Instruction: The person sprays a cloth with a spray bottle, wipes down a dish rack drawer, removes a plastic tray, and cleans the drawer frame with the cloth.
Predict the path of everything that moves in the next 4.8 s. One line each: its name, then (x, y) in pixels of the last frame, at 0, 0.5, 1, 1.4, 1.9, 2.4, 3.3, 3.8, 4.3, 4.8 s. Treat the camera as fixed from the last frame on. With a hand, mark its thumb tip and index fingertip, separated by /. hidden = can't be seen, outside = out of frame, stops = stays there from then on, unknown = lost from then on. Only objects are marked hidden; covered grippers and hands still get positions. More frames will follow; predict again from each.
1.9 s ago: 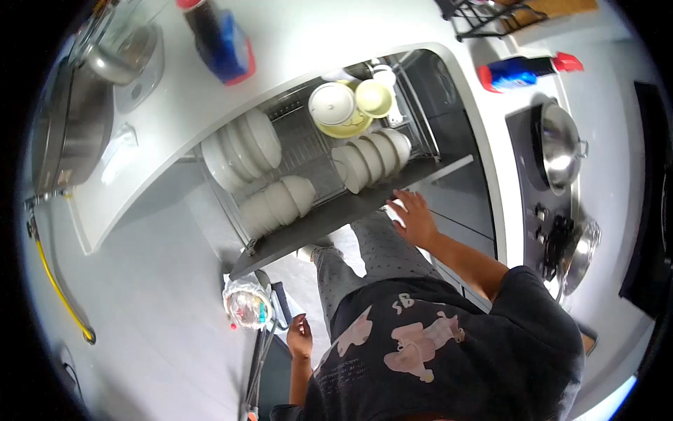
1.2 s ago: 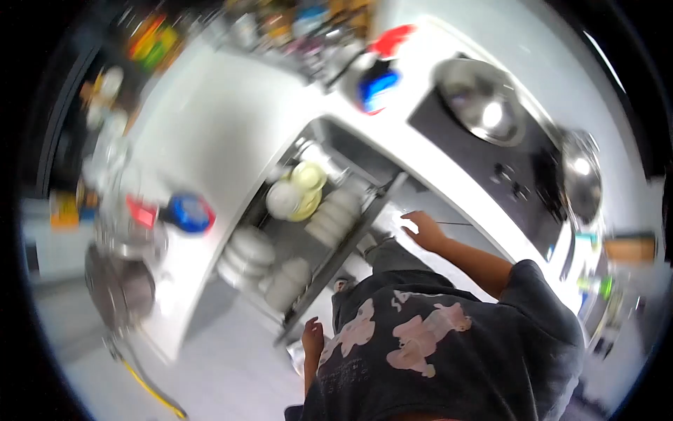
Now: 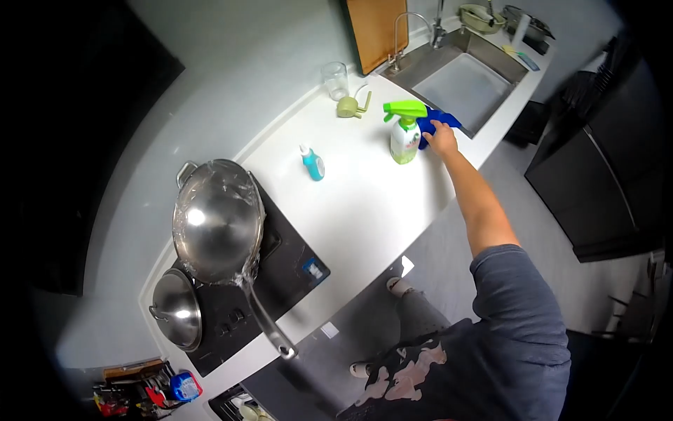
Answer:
blue cloth: (434, 123) (434, 122) (340, 409) outside (233, 408) (239, 401) (243, 402) (245, 403) (253, 394) outside
left hand: (327, 375)/(330, 375) outside outside outside outside outside outside outside outside outside
right hand: (424, 134)/(432, 121) (460, 113)/(459, 110) (352, 371)/(341, 367) outside (223, 408)/(222, 407) (227, 403)/(225, 398) (230, 402)/(229, 397) (239, 397)/(236, 391) (245, 386)/(243, 381) outside

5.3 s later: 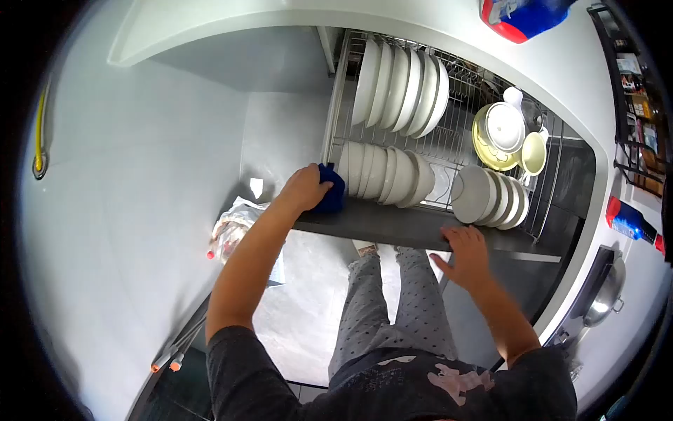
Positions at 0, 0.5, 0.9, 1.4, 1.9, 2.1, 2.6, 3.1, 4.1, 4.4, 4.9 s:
blue cloth: (329, 189) (344, 114) (343, 69) (344, 57) (336, 152) (330, 174) (276, 271) (341, 412) outside outside outside
left hand: (330, 185)/(316, 172) (348, 72)/(333, 76) (352, 32)/(339, 21) (347, 41)/(333, 48) (334, 137)/(321, 139) (330, 168)/(314, 168) (287, 294)/(274, 284) (338, 420)/(331, 405) outside outside outside
right hand: (435, 255)/(445, 229) (434, 257)/(442, 232) (433, 257)/(441, 234) (435, 251)/(442, 229) (437, 253)/(444, 228) (437, 253)/(445, 229) (435, 259)/(438, 235) (417, 274)/(410, 252) (337, 315)/(326, 304) (318, 323)/(309, 315) (299, 406)/(293, 399)

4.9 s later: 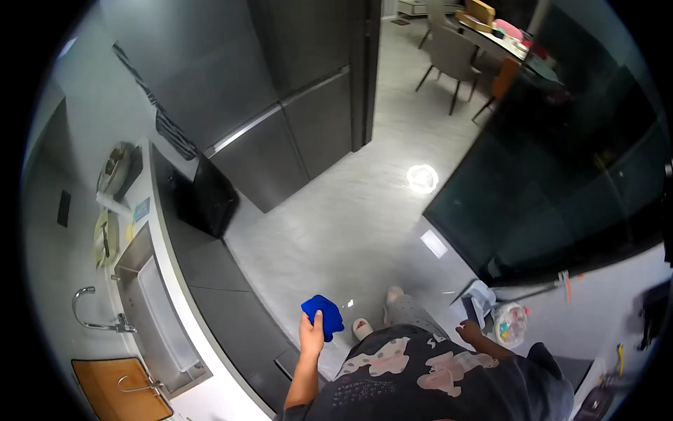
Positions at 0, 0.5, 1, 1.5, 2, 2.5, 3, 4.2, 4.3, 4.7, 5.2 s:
blue cloth: (324, 315) (281, 253) (285, 239) (291, 251) (374, 385) outside outside outside outside outside outside
left hand: (319, 311)/(319, 308) (276, 256)/(275, 261) (278, 243)/(279, 251) (290, 259)/(291, 265) (379, 384)/(372, 384) outside outside stops
right hand: (455, 329)/(460, 324) (306, 80)/(297, 68) (249, 51)/(244, 38) (243, 57)/(238, 40) (336, 321)/(332, 324) outside outside outside outside outside outside

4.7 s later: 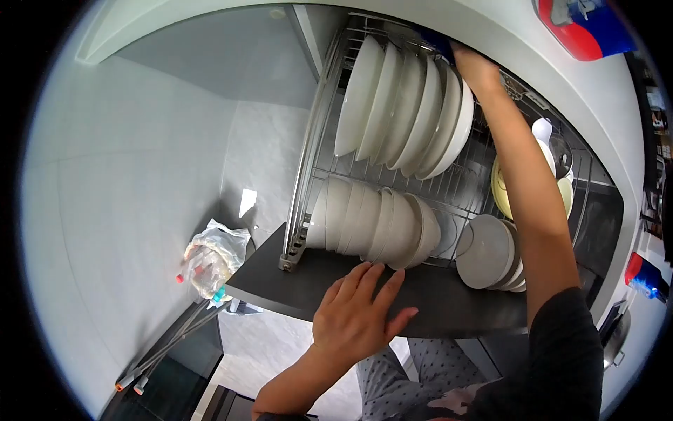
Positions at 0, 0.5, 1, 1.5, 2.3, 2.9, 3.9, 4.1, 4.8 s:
blue cloth: (435, 41) (376, 30) (501, 90) (565, 152) (529, 346) (552, 364) outside outside hidden
left hand: (412, 307)/(400, 273) (407, 306)/(400, 274) (394, 301)/(387, 273) (392, 299)/(390, 275) (421, 315)/(413, 295) (419, 332)/(425, 304) outside outside unknown
right hand: (458, 39)/(458, 26) (416, 31)/(417, 18) (517, 99)/(523, 87) (579, 145)/(588, 143) (548, 355)/(547, 331) (547, 372)/(554, 362) outside/(548, 413) (627, 343)/(632, 334) unknown

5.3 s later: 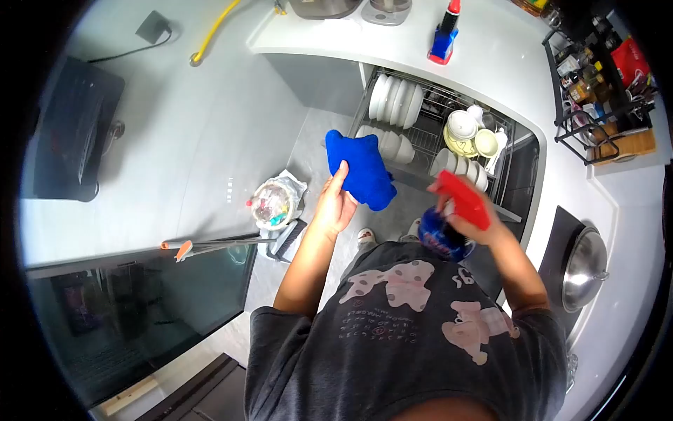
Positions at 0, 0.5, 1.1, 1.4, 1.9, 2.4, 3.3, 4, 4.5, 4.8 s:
blue cloth: (361, 168) (315, 186) (317, 170) (317, 167) (323, 172) (330, 151) (293, 155) (252, 199) (246, 207) (253, 202)
blue spray bottle with red trigger: (449, 227) (398, 235) (397, 225) (397, 224) (430, 214) (498, 49) (506, 49) stops
dark blue spray bottle with red trigger: (444, 39) (444, 39) (444, 39) (444, 39) (444, 39) (444, 39) (440, 40) (334, 193) (325, 202) (333, 196)
left hand: (342, 161)/(362, 156) (295, 180)/(321, 173) (298, 166)/(321, 159) (297, 163)/(321, 156) (293, 161)/(316, 151) (291, 149)/(311, 136) (266, 162)/(281, 148) (236, 205)/(248, 189) (231, 213)/(241, 197) (235, 209)/(246, 194)
right hand: (453, 215)/(442, 182) (353, 233)/(349, 211) (347, 211)/(351, 197) (344, 208)/(347, 190) (392, 189)/(391, 161) (508, 19)/(518, 17) (434, 11)/outside (287, 202)/(274, 195) (281, 212)/(269, 206) (287, 205)/(274, 198)

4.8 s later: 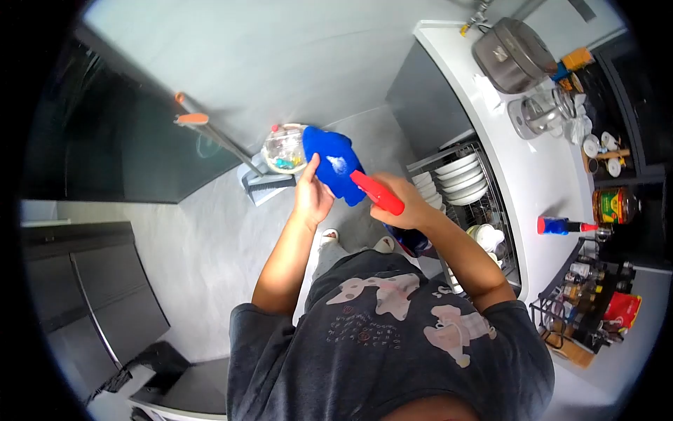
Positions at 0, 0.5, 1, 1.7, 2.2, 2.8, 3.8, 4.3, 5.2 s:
blue cloth: (335, 164) (373, 178) (400, 146) (398, 155) (402, 171) (408, 167) (398, 159) (399, 164) (437, 263)
dark blue spray bottle with red trigger: (405, 229) (515, 174) (538, 176) (543, 222) (543, 222) (543, 222) (543, 222) (543, 222) hidden
left hand: (315, 153)/(334, 150) (364, 163)/(373, 163) (399, 142)/(395, 143) (399, 144)/(389, 148) (398, 158)/(396, 161) (401, 162)/(397, 151) (391, 149)/(392, 148) (391, 157)/(393, 160) (398, 161)/(394, 158)
right hand: (376, 207)/(369, 188) (542, 156)/(552, 146) (564, 158)/(570, 160) (468, 273)/(485, 272) (403, 201)/(423, 189) (413, 180)/(420, 173) (402, 172)/(405, 161) (404, 179)/(407, 167) (440, 276)/(443, 261)

